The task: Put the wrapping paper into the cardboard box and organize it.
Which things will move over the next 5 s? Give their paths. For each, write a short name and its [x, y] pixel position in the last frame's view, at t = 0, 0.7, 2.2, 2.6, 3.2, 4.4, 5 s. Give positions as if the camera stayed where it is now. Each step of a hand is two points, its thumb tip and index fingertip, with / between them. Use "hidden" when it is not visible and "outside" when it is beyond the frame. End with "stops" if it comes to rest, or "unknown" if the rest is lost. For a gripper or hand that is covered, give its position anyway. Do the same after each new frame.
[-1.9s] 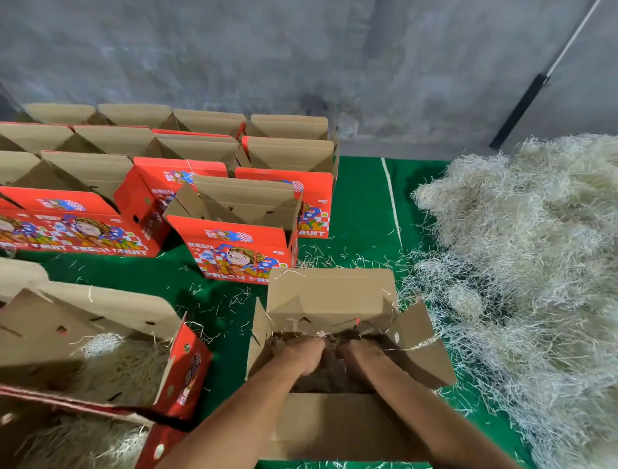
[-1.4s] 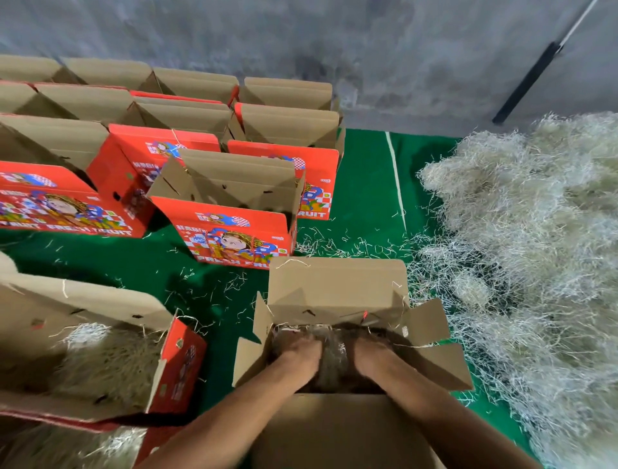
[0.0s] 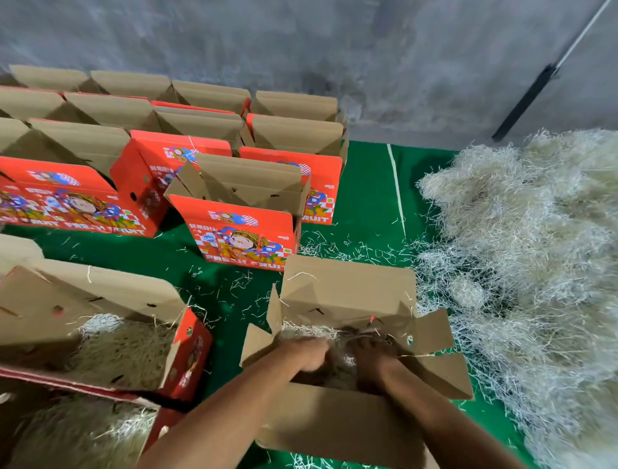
red cardboard fruit box: [346, 350] [346, 350] [346, 350] [346, 350] [347, 350] [325, 322] [222, 279]
bunch of shredded paper: [336, 356] [345, 359] [340, 357] [344, 357] outside stops
left hand: [310, 352]/[315, 347] [319, 355]/[323, 352] [309, 357]/[308, 355] [314, 373]/[306, 370] [447, 357]/[434, 352] [339, 357]/[347, 359] [198, 276]/[206, 272]
right hand: [358, 378]/[350, 343] [354, 360]/[352, 354] [369, 350]/[368, 347] [369, 358]/[368, 360] [459, 309]/[460, 292] [405, 297]/[390, 283] [265, 246]/[261, 235]

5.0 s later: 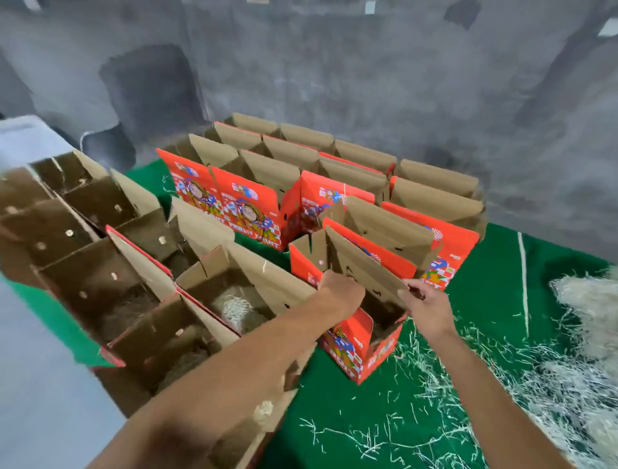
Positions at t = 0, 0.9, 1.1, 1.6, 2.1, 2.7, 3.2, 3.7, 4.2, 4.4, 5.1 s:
red cardboard fruit box: [352, 308] [223, 217] [205, 212] [169, 194] [153, 182] [154, 182] [154, 182] [154, 182] hidden hidden hidden
red cardboard fruit box: [379, 242] [379, 242] [379, 242] [379, 242] [379, 242] [379, 242] [383, 257] [415, 304] [496, 397] [476, 396] [462, 411]
left hand: [343, 298]/[346, 297] [235, 227]/[233, 222] [238, 224]/[235, 224] [195, 202]/[198, 201] [172, 187]/[174, 184] [209, 178]/[214, 178] [325, 242]/[344, 221] [393, 295]/[386, 292] [555, 459]/[524, 443] [543, 449]/[504, 451] [593, 451]/[597, 449]
right hand: [401, 293]/[399, 282] [260, 210]/[257, 205] [243, 203]/[244, 205] [202, 187]/[200, 194] [187, 185]/[185, 192] [214, 180]/[208, 175] [348, 254]/[353, 235] [424, 326]/[425, 325] outside outside/[547, 449] outside

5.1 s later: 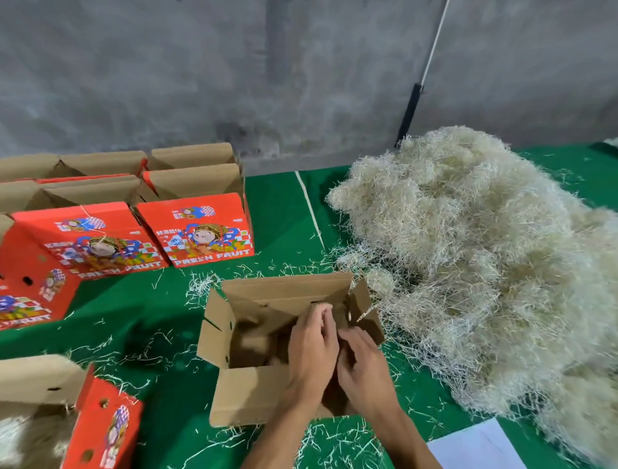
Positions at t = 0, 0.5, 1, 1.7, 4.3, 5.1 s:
bunch of shredded paper: hidden [413, 288] [405, 302] [397, 244] [275, 247] [302, 238]
left hand: [332, 315]/[334, 311] [444, 283]/[406, 276] [420, 282]/[402, 291] [368, 218]/[391, 221] [263, 248]/[281, 258] [279, 227]/[301, 233]
right hand: [344, 354]/[334, 340] [417, 320]/[438, 293] [413, 313]/[428, 301] [451, 264]/[452, 263] [353, 200]/[349, 213] [398, 212]/[397, 192]

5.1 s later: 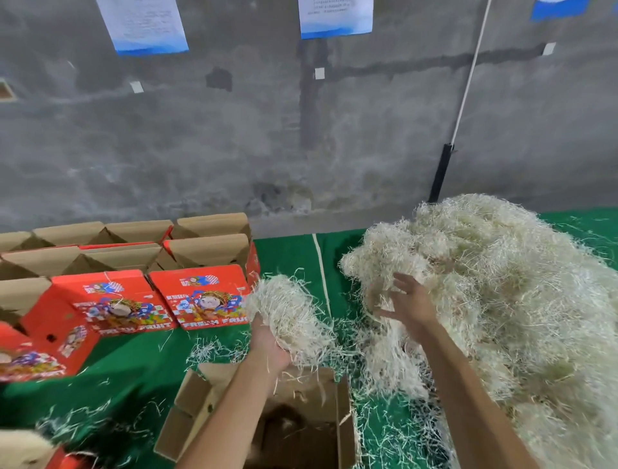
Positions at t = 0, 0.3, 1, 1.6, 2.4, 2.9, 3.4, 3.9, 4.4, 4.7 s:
bunch of shredded paper: [290, 319] [291, 324] [239, 393] [231, 387] [244, 397] [227, 417] [224, 437] [231, 433] [243, 425] [242, 431]
left hand: [265, 308]/[290, 313] [270, 305]/[294, 311] [205, 361]/[216, 364] [155, 358]/[173, 358] [198, 359]/[207, 353] [190, 390]/[206, 402] [200, 380]/[192, 414] [179, 384]/[171, 420] [180, 392]/[189, 389] [217, 428]/[217, 402]
right hand: [392, 298]/[393, 275] [294, 306]/[297, 295] [234, 353]/[245, 340] [278, 344]/[273, 346] [311, 352]/[311, 354] [238, 349]/[254, 378] [278, 356]/[285, 382] [295, 372]/[297, 415] [293, 407]/[302, 411] [268, 411]/[286, 405]

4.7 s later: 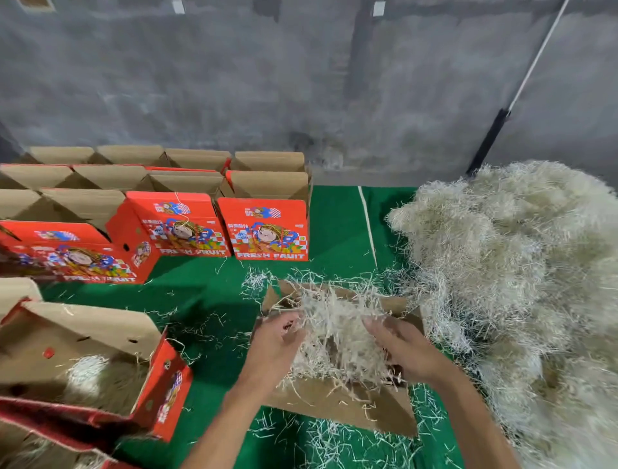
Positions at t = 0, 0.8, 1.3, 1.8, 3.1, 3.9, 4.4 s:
bunch of shredded paper: [334, 337] [332, 367] [331, 357] [334, 357] [332, 364] [335, 365] [326, 371]
left hand: [309, 332]/[308, 311] [316, 360]/[313, 356] [307, 364]/[302, 355] [315, 341]/[322, 338] [298, 380]/[296, 383] [304, 376]/[301, 378] [295, 378]/[294, 368]
right hand: [367, 321]/[371, 322] [364, 363]/[360, 361] [346, 379]/[346, 359] [361, 350]/[355, 349] [348, 387]/[356, 377] [370, 368]/[365, 363] [342, 389]/[343, 386]

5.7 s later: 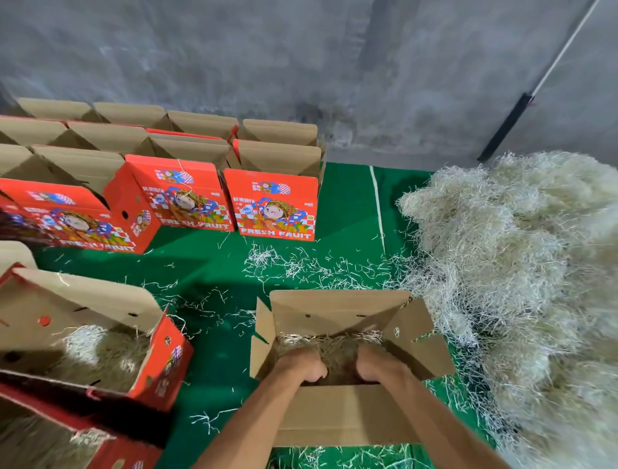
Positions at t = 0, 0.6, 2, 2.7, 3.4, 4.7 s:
red cardboard fruit box: [343, 363] [349, 351] [277, 259] [186, 252] [91, 240] outside
bunch of shredded paper: [338, 356] [359, 353] stops
left hand: [315, 373]/[309, 361] [373, 307]/[373, 306] [251, 307]/[272, 288] [170, 259]/[192, 255] [99, 257]/[115, 253] [27, 227]/[36, 226]
right hand: [354, 361]/[355, 355] [395, 287]/[395, 291] [328, 261]/[326, 271] [255, 229]/[246, 232] [168, 239]/[175, 255] [49, 234]/[48, 242]

